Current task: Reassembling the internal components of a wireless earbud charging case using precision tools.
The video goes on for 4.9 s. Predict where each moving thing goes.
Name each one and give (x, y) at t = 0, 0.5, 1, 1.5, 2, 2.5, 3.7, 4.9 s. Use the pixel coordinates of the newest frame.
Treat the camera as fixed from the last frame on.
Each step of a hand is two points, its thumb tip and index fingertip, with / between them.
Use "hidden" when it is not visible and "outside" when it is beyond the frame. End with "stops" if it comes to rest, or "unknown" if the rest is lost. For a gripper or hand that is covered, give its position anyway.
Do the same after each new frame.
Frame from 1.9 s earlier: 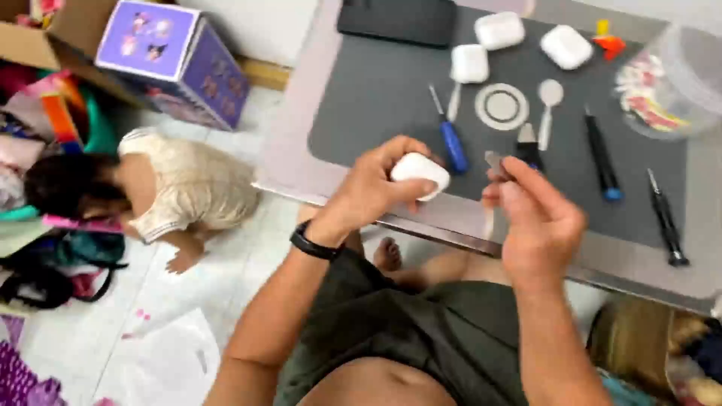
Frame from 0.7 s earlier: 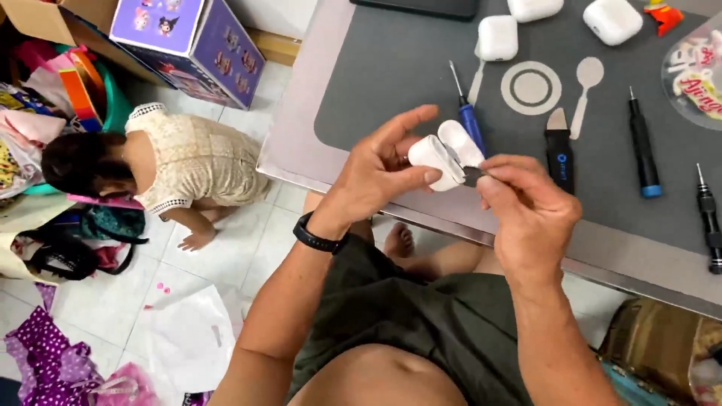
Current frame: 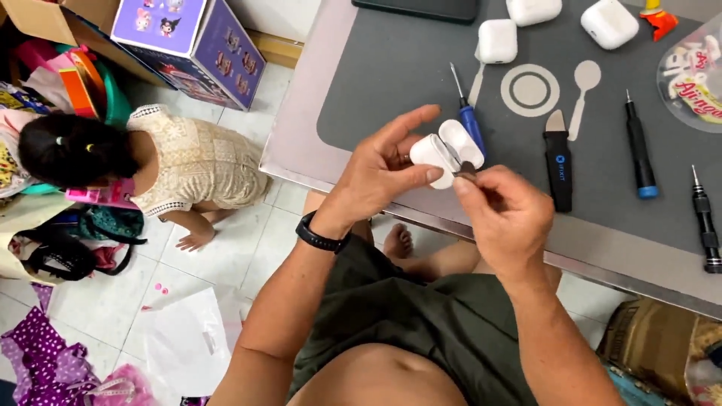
white earbud case outer shell: (432, 161) (436, 161) (436, 157) (427, 147) (429, 155) (434, 153) (440, 161) (391, 99)
white earbud case lid: (461, 143) (462, 141) (462, 133) (453, 126) (459, 135) (465, 130) (534, 134) (487, 162)
white inner assembly with red circuit board: (448, 155) (452, 153) (450, 147) (441, 137) (445, 149) (451, 147) (518, 147) (456, 163)
small flat metal pry tool: (466, 171) (465, 161) (465, 155) (556, 143) (563, 141) stops
left hand: (435, 179)/(431, 108) (441, 179)/(443, 122) (447, 171)/(440, 111) (425, 162)/(430, 116) (438, 173)/(434, 110) (436, 169)/(431, 108) (414, 177)/(416, 151) (453, 172)/(456, 122)
right hand: (458, 180)/(467, 191) (463, 170)/(467, 179) (458, 160)/(468, 185) (553, 149)/(570, 132) (468, 159)/(454, 154) (466, 166)/(460, 165) (544, 166)/(541, 162) (482, 171)/(499, 147)

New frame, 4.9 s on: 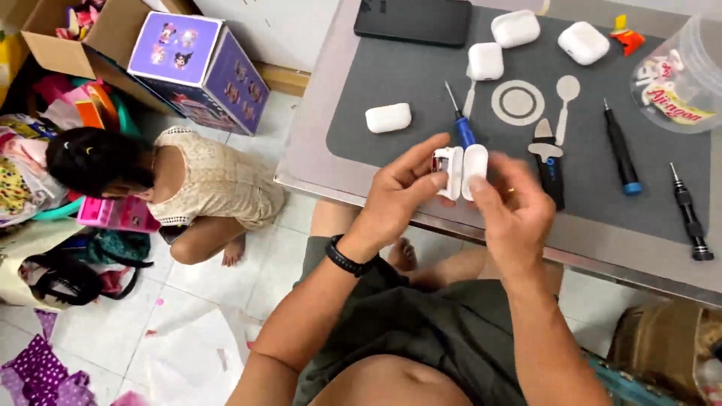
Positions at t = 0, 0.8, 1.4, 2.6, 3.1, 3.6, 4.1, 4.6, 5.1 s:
white earbud case lid: (475, 170) (472, 175) (479, 165) (465, 172) (459, 169) (457, 152) (406, 81) (409, 92) (409, 92)
white inner assembly with red circuit board: (448, 173) (445, 176) (451, 167) (484, 188) (475, 188) (473, 185) (493, 178) (590, 186) (473, 165)
left hand: (445, 180)/(446, 136) (440, 187)/(439, 141) (442, 177)/(439, 140) (458, 177)/(456, 151) (454, 177)/(453, 153) (451, 160)/(443, 132) (398, 89)/(406, 70) (563, 211)/(578, 172) (456, 182)/(471, 153)
right hand: (472, 179)/(486, 157) (467, 200)/(467, 169) (475, 179)/(480, 157) (504, 195)/(486, 168) (495, 200)/(476, 171) (494, 194)/(476, 168) (516, 189)/(497, 160) (601, 202)/(592, 181) (494, 180)/(498, 151)

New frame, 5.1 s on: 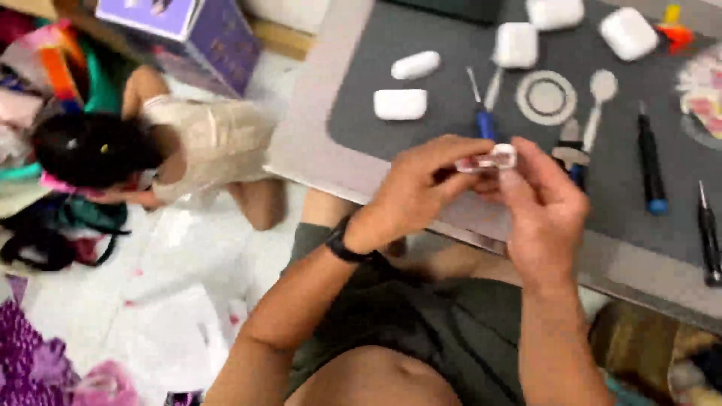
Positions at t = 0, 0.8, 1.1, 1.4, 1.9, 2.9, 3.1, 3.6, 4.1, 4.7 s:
white inner assembly with red circuit board: (487, 160) (488, 173) (489, 173) (487, 172) (486, 173) (486, 187) (487, 187) (494, 188) (497, 180) (491, 176)
left hand: (467, 179)/(488, 148) (471, 192)/(498, 156) (474, 192)/(499, 157) (468, 189)/(496, 157) (462, 191)/(493, 160) (457, 181)/(483, 152) (457, 183)/(485, 155) (468, 206)/(488, 160) (480, 202)/(493, 154) (467, 190)/(480, 151)
right hand: (509, 179)/(515, 145) (511, 191)/(519, 158) (510, 192)/(518, 158) (507, 195)/(517, 159) (497, 206)/(517, 166) (490, 218)/(519, 177) (490, 217)/(519, 180) (506, 214)/(526, 176) (507, 192)/(519, 167) (519, 190)/(518, 163)

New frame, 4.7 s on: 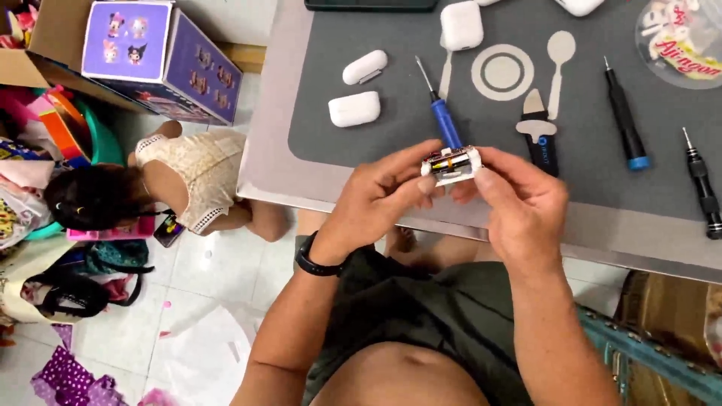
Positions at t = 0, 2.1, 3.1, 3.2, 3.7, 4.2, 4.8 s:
white inner assembly with red circuit board: (451, 166) (415, 161) stops
black precision screwdriver with silver rings: (702, 186) hidden (491, 129) (489, 127) (477, 131) (479, 136) (432, 142)
left hand: (426, 185)/(435, 143) (398, 178)/(407, 133) (400, 176)/(406, 148) stops
right hand: (482, 175)/(479, 147) (710, 228)/(709, 221) (496, 127)/(505, 102) (492, 127)/(502, 102) (485, 132)/(495, 105) (484, 132)/(495, 112) (460, 137)/(449, 146)

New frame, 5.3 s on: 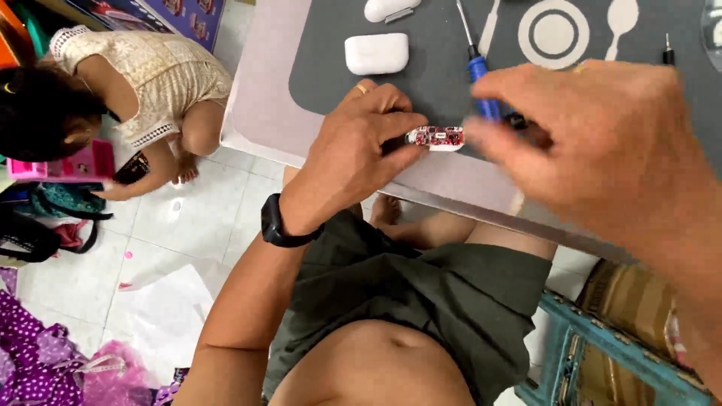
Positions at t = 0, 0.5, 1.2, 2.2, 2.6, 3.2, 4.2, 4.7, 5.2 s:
black precision screwdriver with silver rings: (514, 122) (514, 115) (518, 113) (508, 124) (508, 126) (578, 100) (550, 127) (471, 135) (463, 149)
left hand: (417, 150)/(428, 127) (416, 154)/(430, 128) (414, 151)/(427, 124) (416, 151)/(425, 124) (416, 150)/(426, 124) (422, 159)/(432, 106) (416, 153)/(420, 121) (415, 161)/(420, 135) (411, 160)/(421, 138)
right hand: (498, 111)/(489, 92) (496, 105)/(471, 60) (492, 105)/(480, 65) (489, 120)/(462, 71) (506, 130)/(462, 71) (569, 104)/(574, 53) (539, 121)/(557, 54) (461, 132)/(454, 68) (428, 123)/(442, 105)

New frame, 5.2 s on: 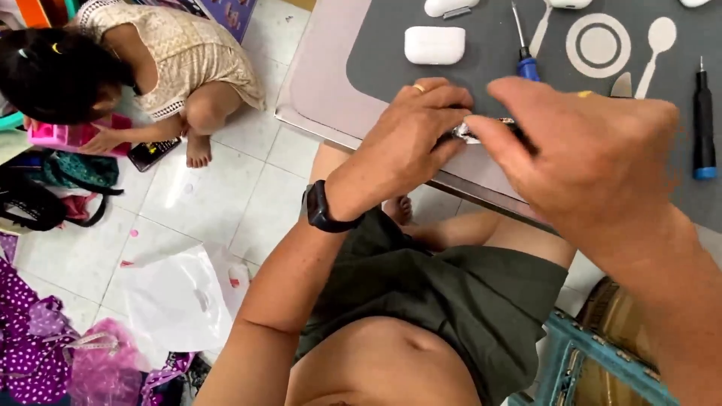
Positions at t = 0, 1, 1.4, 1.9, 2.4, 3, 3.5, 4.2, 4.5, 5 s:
black precision screwdriver with silver rings: (519, 133) (508, 115) (500, 113) (504, 112) (513, 110) (530, 114) stops
right hand: (485, 106)/(505, 89) (492, 116)/(456, 57) (486, 124)/(466, 53) (506, 118)/(469, 50) (500, 112)/(466, 43) (527, 107)/(508, 34) (520, 107)/(501, 45) (522, 106)/(502, 46) (517, 107)/(496, 51) (519, 97)/(501, 50)

